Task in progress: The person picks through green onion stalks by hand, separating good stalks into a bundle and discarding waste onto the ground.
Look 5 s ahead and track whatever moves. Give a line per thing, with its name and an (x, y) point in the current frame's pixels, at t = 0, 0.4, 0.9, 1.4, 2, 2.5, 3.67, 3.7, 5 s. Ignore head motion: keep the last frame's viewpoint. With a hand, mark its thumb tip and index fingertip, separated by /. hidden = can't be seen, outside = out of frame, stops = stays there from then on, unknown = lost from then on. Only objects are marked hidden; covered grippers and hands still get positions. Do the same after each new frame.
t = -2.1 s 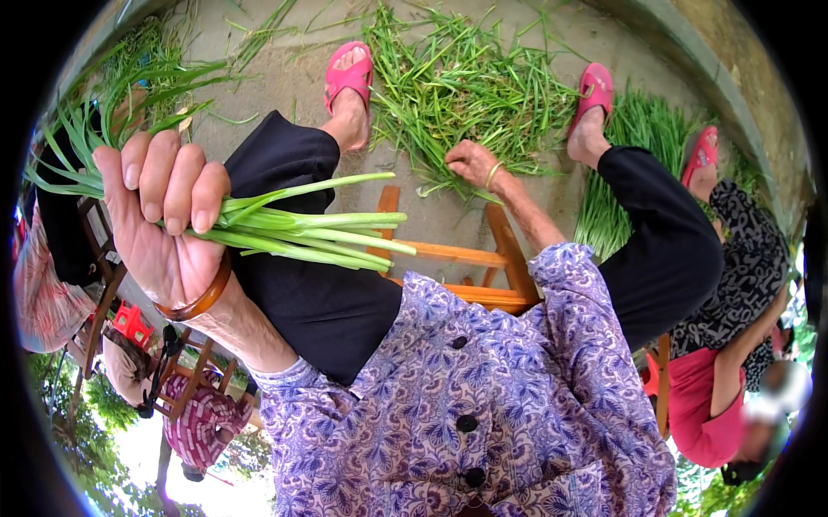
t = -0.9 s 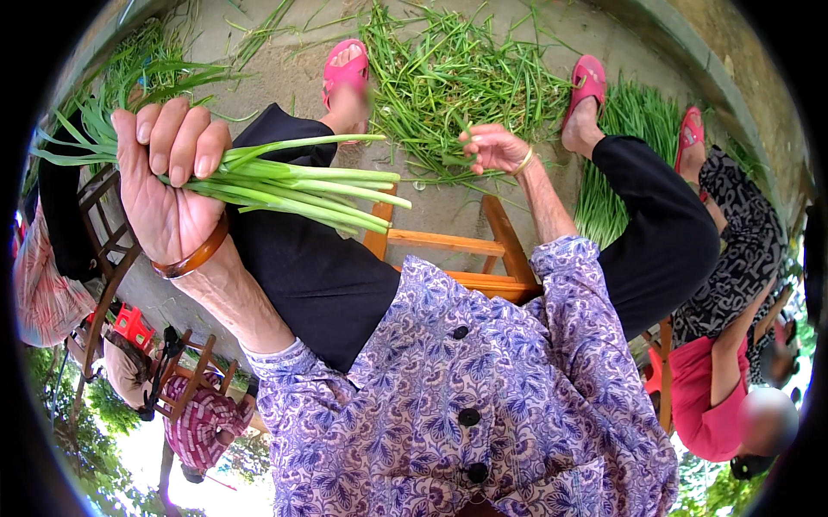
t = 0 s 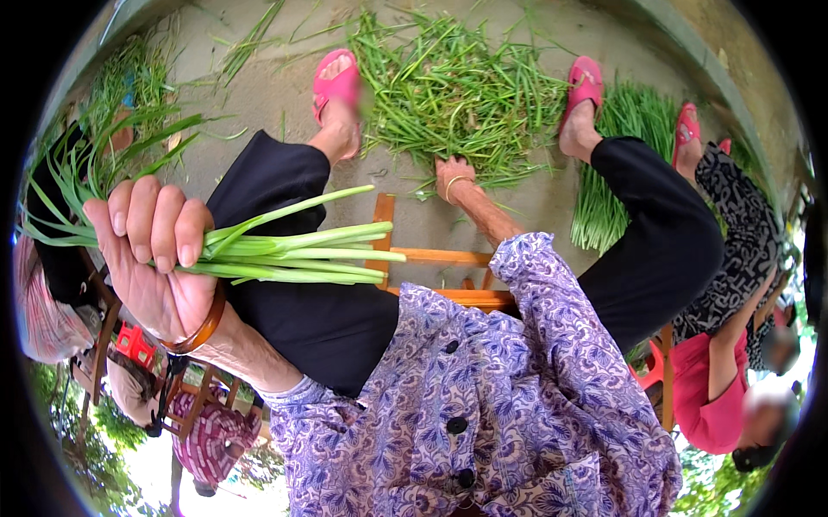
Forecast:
bundle of green onion stalks: (207, 248) (220, 235) (225, 216) (222, 230) (216, 237) (195, 237) (163, 257) (165, 260) (188, 246)
loose pile of green onion scraps: (455, 98) (455, 98) (455, 98) (443, 98) (437, 139) (452, 111) (449, 103) (449, 106) (456, 140)
left hand: (93, 198)/(118, 234) (90, 172)/(121, 213) (97, 150)/(129, 200) (88, 162)/(122, 206) (85, 171)/(118, 212) (90, 181)/(122, 216) (80, 225)/(112, 248) (80, 223)/(111, 247) (88, 196)/(115, 229)
right hand: (442, 179)/(439, 156) (446, 131)/(452, 132) (496, 103)/(505, 96) (467, 154)/(472, 104) (466, 198)/(457, 174) (513, 99)/(523, 88) (421, 86)/(388, 79) (422, 98)/(390, 91) (487, 131)/(498, 119)

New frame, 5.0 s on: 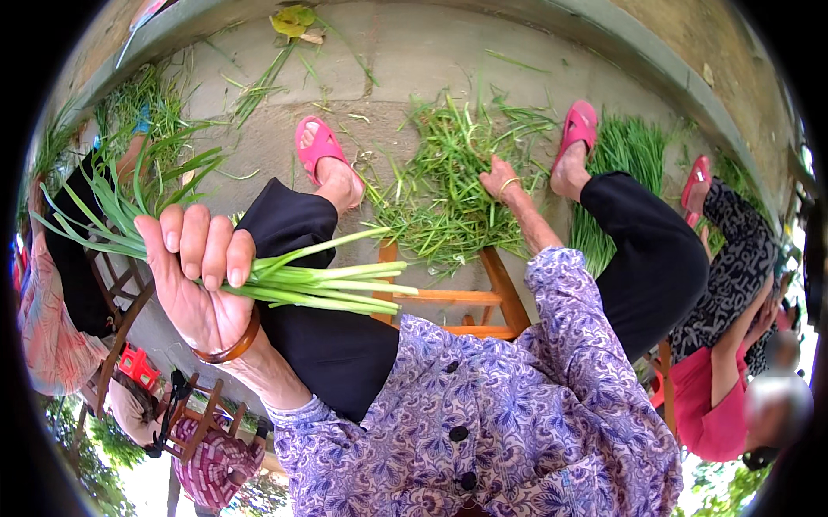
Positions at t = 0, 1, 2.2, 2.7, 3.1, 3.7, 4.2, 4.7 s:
bundle of green onion stalks: (233, 271) (262, 251) (296, 144) (286, 137) (276, 141) (273, 141) (277, 139) (302, 139)
loose pile of green onion scraps: (455, 184) (449, 181) (460, 213) (461, 208) (468, 244) (456, 230) (454, 217) (454, 217)
left hand: (140, 218)/(170, 250) (153, 177)/(188, 215) (216, 83)/(241, 110) (214, 80)/(236, 108) (200, 90)/(225, 114) (193, 94)/(217, 117) (193, 93)/(218, 116) (226, 73)/(256, 98)
right hand: (483, 174)/(494, 161) (492, 160)/(495, 144) (453, 220)/(460, 205) (508, 187)/(489, 185) (534, 248)/(519, 214) (506, 238)/(499, 225) (494, 233)/(503, 220) (516, 203)/(511, 193)

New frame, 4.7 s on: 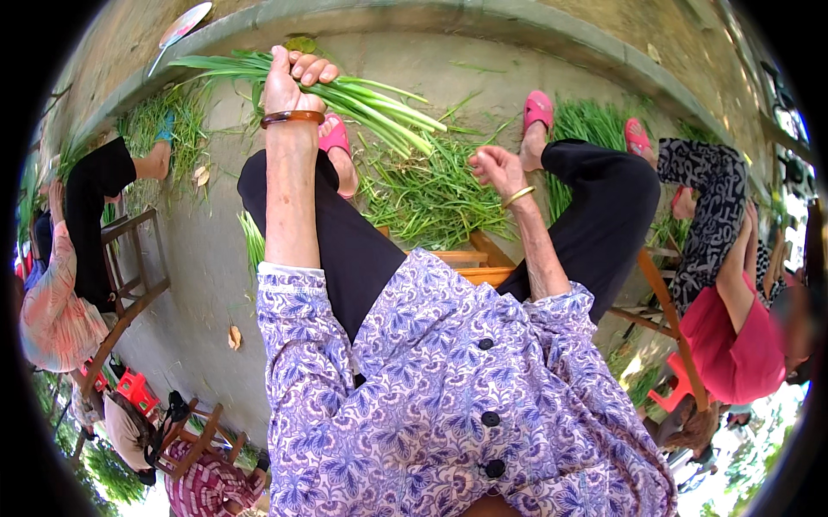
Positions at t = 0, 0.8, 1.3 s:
bundle of green onion stalks: (314, 88) (373, 77) (376, 85)
left hand: (272, 45)/(291, 56) (383, 55)/(399, 78) (396, 59)/(406, 84)
right hand: (478, 155)/(475, 152) (425, 154)/(440, 139) (437, 156)/(450, 144)

